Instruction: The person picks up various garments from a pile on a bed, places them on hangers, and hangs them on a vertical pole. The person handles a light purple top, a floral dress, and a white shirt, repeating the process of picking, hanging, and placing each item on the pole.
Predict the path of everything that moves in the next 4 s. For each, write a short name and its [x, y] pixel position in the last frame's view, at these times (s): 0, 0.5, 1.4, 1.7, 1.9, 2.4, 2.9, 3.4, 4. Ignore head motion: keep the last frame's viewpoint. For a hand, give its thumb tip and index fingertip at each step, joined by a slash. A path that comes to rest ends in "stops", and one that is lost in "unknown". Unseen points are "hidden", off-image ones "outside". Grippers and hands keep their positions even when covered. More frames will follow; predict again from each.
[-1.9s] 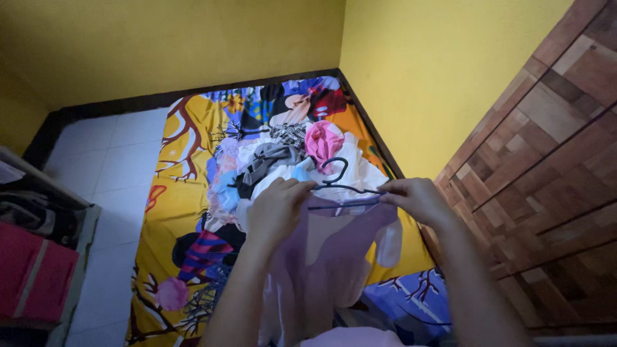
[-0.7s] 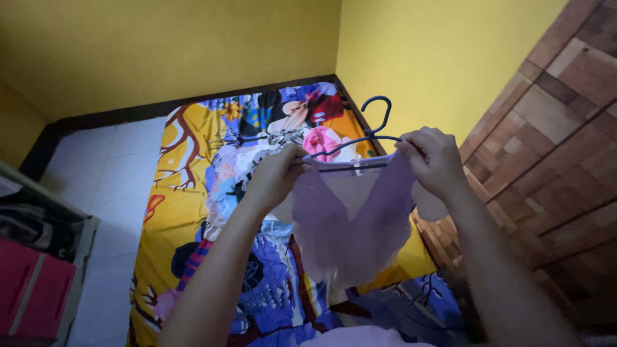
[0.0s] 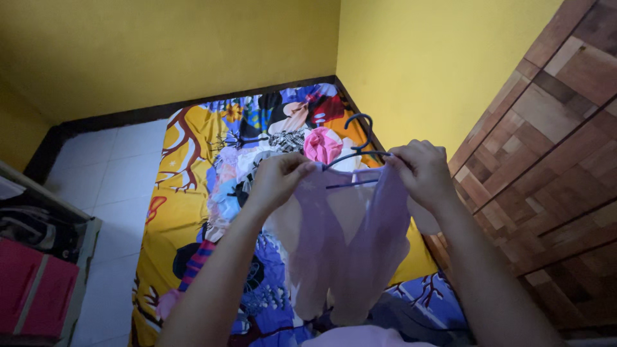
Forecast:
light purple dress: [342, 241] [341, 241] [336, 253] [335, 262] [334, 263] [335, 259] [332, 262] [336, 257] [348, 253]
dark blue hanger: [357, 154] [353, 154] [343, 184] [346, 195] [345, 198] [334, 191] [342, 199] [330, 187] [390, 173]
left hand: [311, 168]/[309, 169] [318, 172]/[317, 163] [330, 188]/[331, 180] [331, 196]/[333, 193] [329, 198]/[332, 196] [317, 195]/[321, 190] [321, 203]/[324, 201] [314, 193]/[318, 186] [377, 173]/[376, 172]
right hand: [388, 158]/[393, 156] [385, 158]/[390, 156] [398, 198]/[394, 189] [390, 196]/[387, 199] [388, 201]/[387, 200] [391, 187]/[392, 184] [381, 199]/[380, 197] [375, 199]/[380, 189] [410, 190]/[406, 176]

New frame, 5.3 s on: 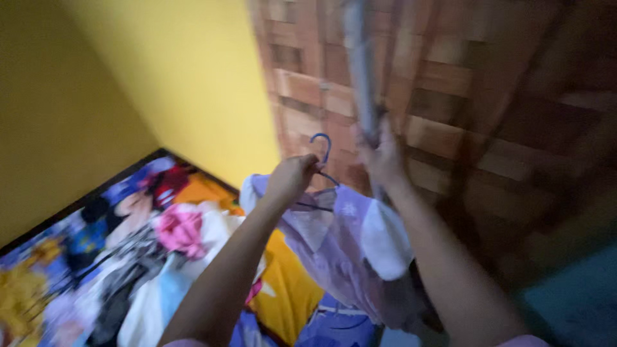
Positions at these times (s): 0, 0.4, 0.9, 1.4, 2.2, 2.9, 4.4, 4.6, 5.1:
light purple dress: [342, 251] [184, 262] outside outside outside hidden hidden hidden hidden
dark blue hanger: [319, 172] [148, 206] outside outside hidden hidden hidden hidden hidden
long forked pole: [372, 145] [195, 236] [83, 338] outside outside hidden hidden hidden hidden
left hand: [320, 165]/[315, 167] [138, 171]/[140, 173] outside outside unknown
right hand: [357, 131]/[368, 113] [178, 203]/[176, 192] [46, 302]/[51, 306] outside unknown

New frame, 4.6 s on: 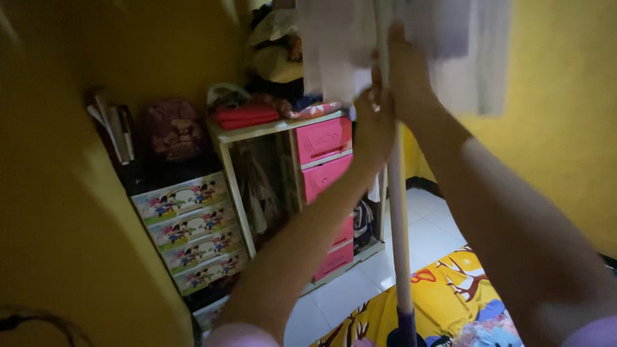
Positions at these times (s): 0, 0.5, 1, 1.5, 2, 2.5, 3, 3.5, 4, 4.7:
light purple dress: [429, 43] [355, 18] [364, 5] outside outside outside outside outside outside hidden
long forked pole: [395, 164] [386, 146] [397, 141] [391, 112] [385, 109] [386, 123] [404, 90] [369, 80] [356, 54] [348, 81]
left hand: [386, 94]/[384, 90] [380, 34]/[385, 38] [396, 0]/[407, 16] [377, 21]/[394, 31] [378, 24]/[380, 38] outside/[386, 20] outside outside outside [347, 12]/[335, 15]
right hand: [399, 29]/[378, 56] [403, 49]/[384, 54] [404, 47]/[387, 73] [390, 24]/[372, 45] [395, 36]/[376, 39] [391, 61]/[369, 87] [398, 27]/[392, 52] [366, 4]/[359, 45] outside [368, 11]/[337, 33]

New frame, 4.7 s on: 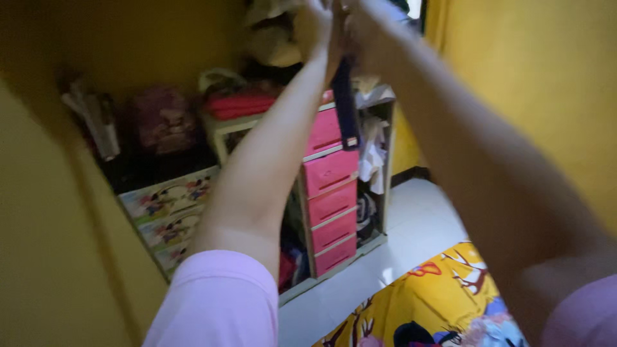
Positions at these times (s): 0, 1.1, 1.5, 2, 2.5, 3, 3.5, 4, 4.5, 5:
long forked pole: [342, 67] [343, 9] [328, 22] outside [342, 47] [401, 142] [616, 283] outside hidden hidden
left hand: outside outside [329, 14]/outside outside [345, 15]/[329, 18] [414, 63]/[407, 70] outside unknown
right hand: outside/[329, 15] outside [334, 32]/[325, 18] outside [345, 52]/[337, 41] [420, 221]/[407, 228] outside unknown

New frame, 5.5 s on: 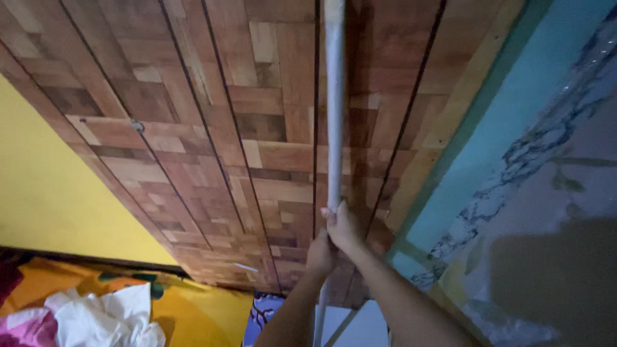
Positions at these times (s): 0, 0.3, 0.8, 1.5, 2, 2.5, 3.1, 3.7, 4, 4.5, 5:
long forked pole: [335, 169] [324, 196] [322, 199] hidden hidden hidden hidden hidden hidden hidden hidden
white shirt: [104, 318] [104, 318] [104, 318] [104, 318] [104, 318] outside outside outside outside outside outside
left hand: [343, 235]/[341, 231] [320, 221]/[310, 210] [319, 216]/[314, 218] outside outside outside outside outside outside outside outside
right hand: [325, 209]/[336, 209] [321, 216]/[328, 215] [331, 214]/[319, 218] outside outside outside outside outside outside outside outside

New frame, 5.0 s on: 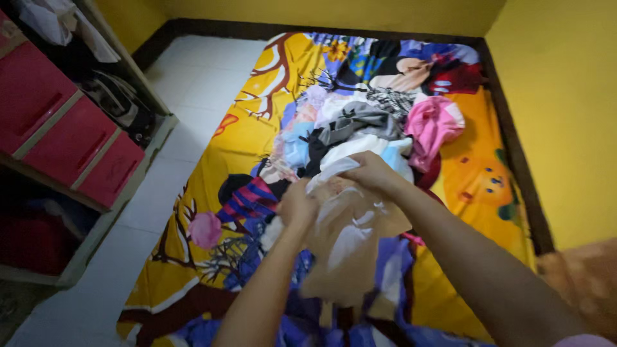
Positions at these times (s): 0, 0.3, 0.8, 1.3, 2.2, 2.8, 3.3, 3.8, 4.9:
white shirt: [347, 231] [353, 246] hidden hidden hidden hidden outside hidden hidden
left hand: [320, 192]/[310, 184] [323, 190]/[333, 194] [450, 195]/[445, 205] [560, 178]/[515, 181] [467, 179]/[505, 188] [462, 266]/[438, 226] [380, 245]/[401, 245] [450, 268]/[429, 211] [462, 208]/[507, 205]
right hand: [341, 175]/[338, 170] [370, 188]/[361, 172] [515, 196]/[498, 215] [572, 169]/[544, 172] [528, 240]/[537, 199] [580, 206]/[532, 200] [421, 275]/[421, 253] [472, 265]/[452, 247] [518, 248]/[524, 249]

